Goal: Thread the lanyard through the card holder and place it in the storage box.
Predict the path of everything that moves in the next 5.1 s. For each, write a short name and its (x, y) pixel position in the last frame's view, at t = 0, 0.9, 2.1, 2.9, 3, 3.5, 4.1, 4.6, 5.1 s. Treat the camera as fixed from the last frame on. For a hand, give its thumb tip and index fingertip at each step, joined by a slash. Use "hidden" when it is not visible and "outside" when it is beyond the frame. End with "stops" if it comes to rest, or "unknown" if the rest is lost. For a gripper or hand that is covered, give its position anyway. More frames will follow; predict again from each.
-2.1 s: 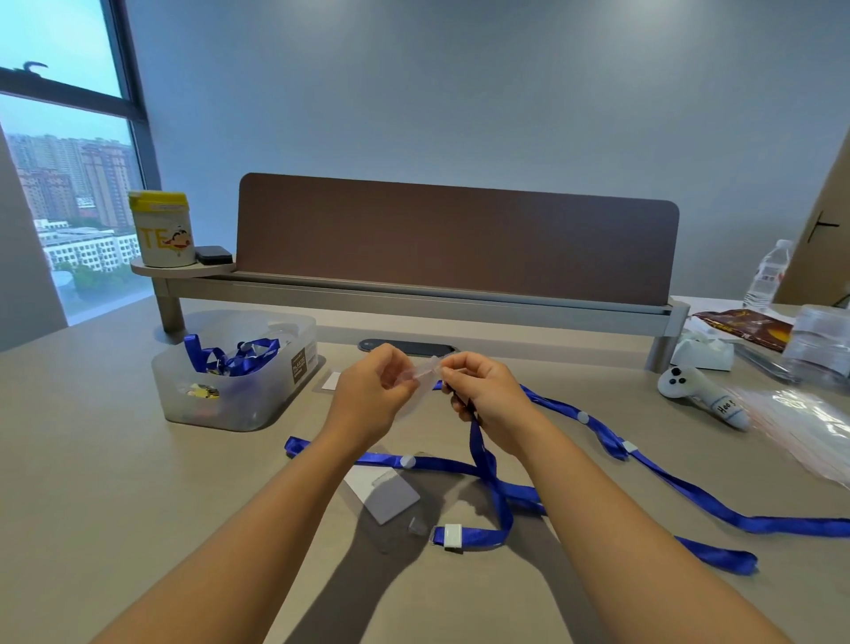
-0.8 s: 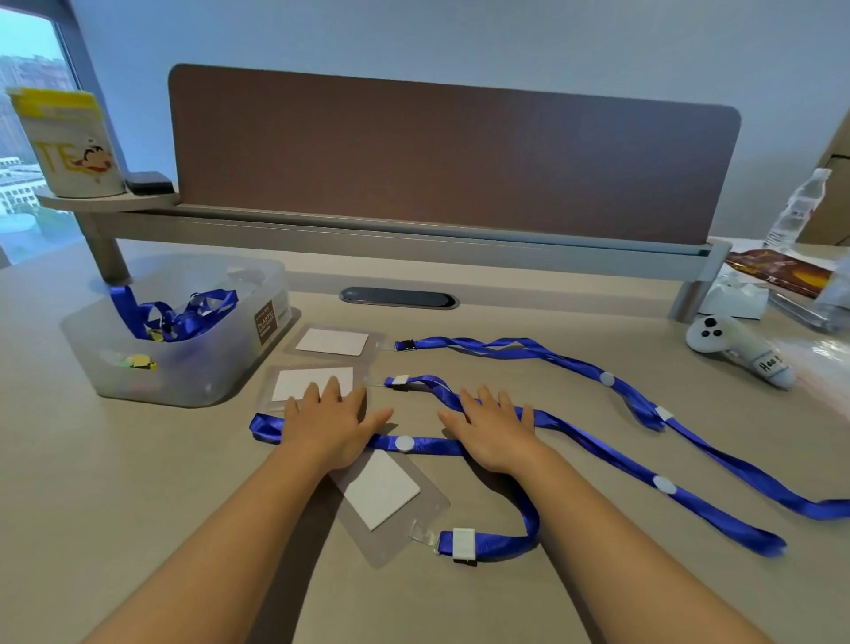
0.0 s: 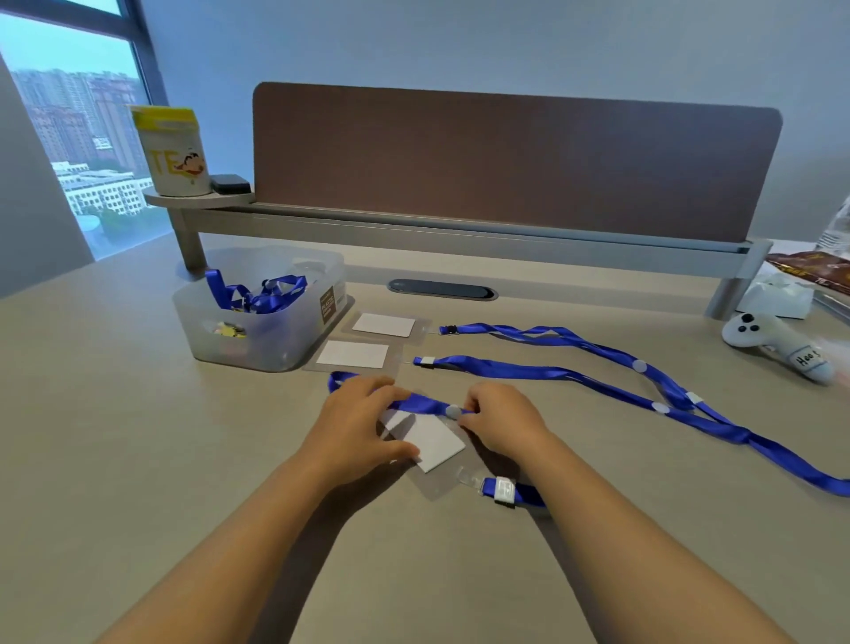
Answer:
clear card holder with white card: (428, 442) (409, 438) (410, 432) (357, 395) (343, 377) (282, 394) (274, 401) (264, 403) (181, 331)
blue lanyard with white clip: (449, 410) (471, 443) (460, 484) (451, 474) (451, 473) (454, 465) (439, 444) (380, 398) (360, 340)
left hand: (423, 443)/(413, 383) (441, 442)/(435, 393) (406, 325)/(403, 332) (374, 323)/(362, 325) (369, 320)/(362, 319) (362, 369)/(355, 362) (338, 347)/(330, 336) (325, 356)/(319, 351) (227, 286)/(225, 288)
right hand: (455, 411)/(464, 414) (436, 419)/(431, 418) (419, 334)/(409, 338) (398, 325)/(400, 349) (396, 330)/(397, 350) (387, 361)/(389, 359) (389, 391)/(381, 387) (375, 424)/(371, 409) (311, 292)/(310, 284)

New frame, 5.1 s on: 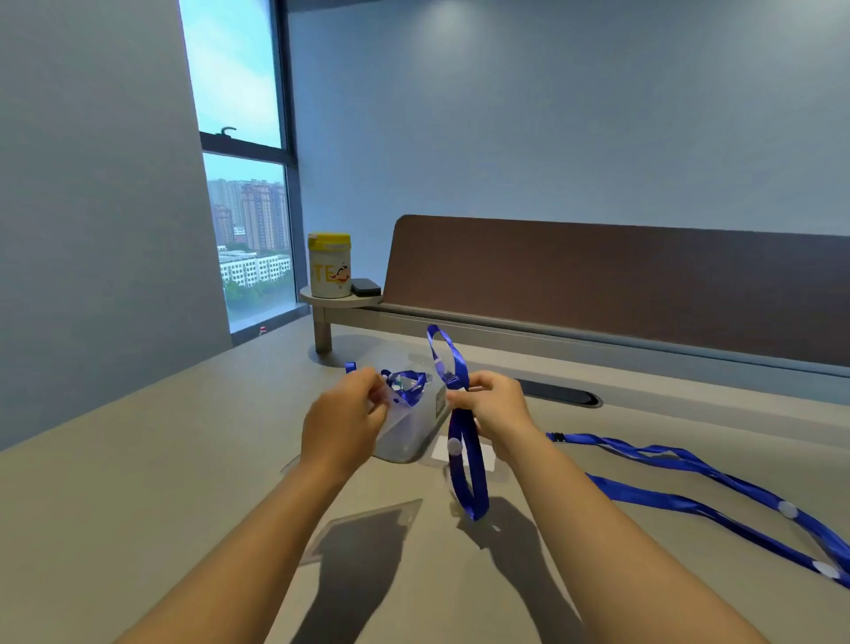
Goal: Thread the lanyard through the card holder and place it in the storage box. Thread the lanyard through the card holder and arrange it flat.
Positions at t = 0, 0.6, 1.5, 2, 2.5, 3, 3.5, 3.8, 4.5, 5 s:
clear card holder with white card: (359, 428) (350, 327) (656, 507) (791, 507) (817, 499) (763, 547) (669, 571) (646, 570) (665, 524) (645, 528)
blue lanyard with white clip: (461, 432) (417, 379) (377, 370) stops
left hand: (388, 389)/(385, 390) (345, 323)/(344, 324) (674, 479)/(671, 478) (817, 484)/(814, 484) (832, 474)/(825, 474) (777, 501)/(778, 503) (690, 503)/(689, 503) (670, 496)/(668, 498) (662, 493)/(649, 488) (651, 493)/(636, 478)
right hand: (447, 397)/(448, 390) (397, 335)/(399, 333) (781, 527)/(769, 521) outside outside outside/(848, 535) (742, 534)/(726, 524) (735, 528)/(714, 507) (711, 518)/(731, 539) (690, 504)/(691, 515)

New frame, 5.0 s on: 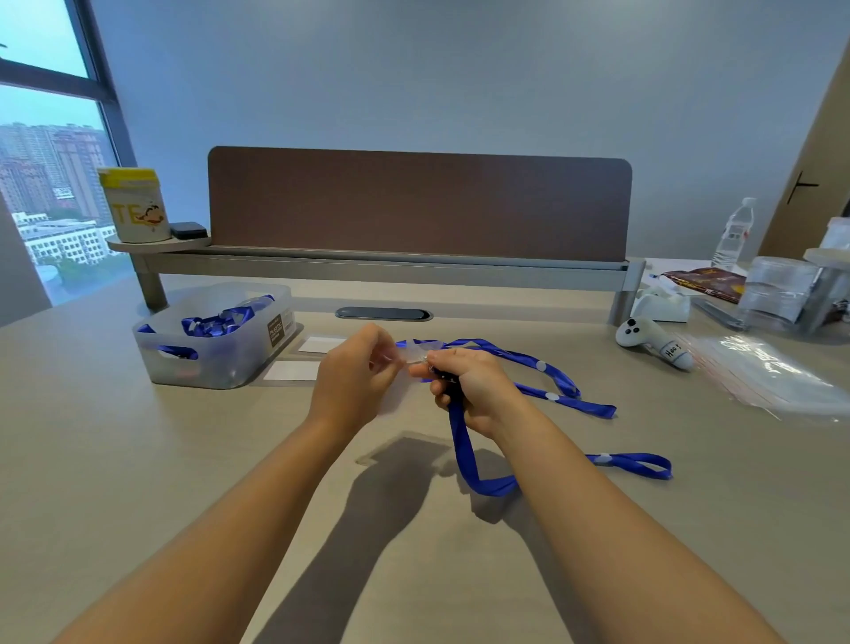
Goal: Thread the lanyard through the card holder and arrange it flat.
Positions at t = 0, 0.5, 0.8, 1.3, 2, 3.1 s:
clear card holder with white card: (394, 378) (388, 382) (372, 413) (371, 399) (359, 390) (321, 387)
blue lanyard with black clip: (502, 487) (485, 480) (469, 496) (448, 482) (417, 468) (420, 470)
left hand: (401, 353)/(391, 345) (385, 371)/(395, 345) (384, 364)/(385, 338) (367, 350)/(368, 351) (344, 336)/(344, 341) (349, 419)/(344, 352)
right hand: (426, 355)/(420, 360) (404, 343)/(403, 365) (388, 358)/(385, 364) (374, 367)/(364, 364) (355, 350)/(344, 359) (367, 375)/(367, 379)

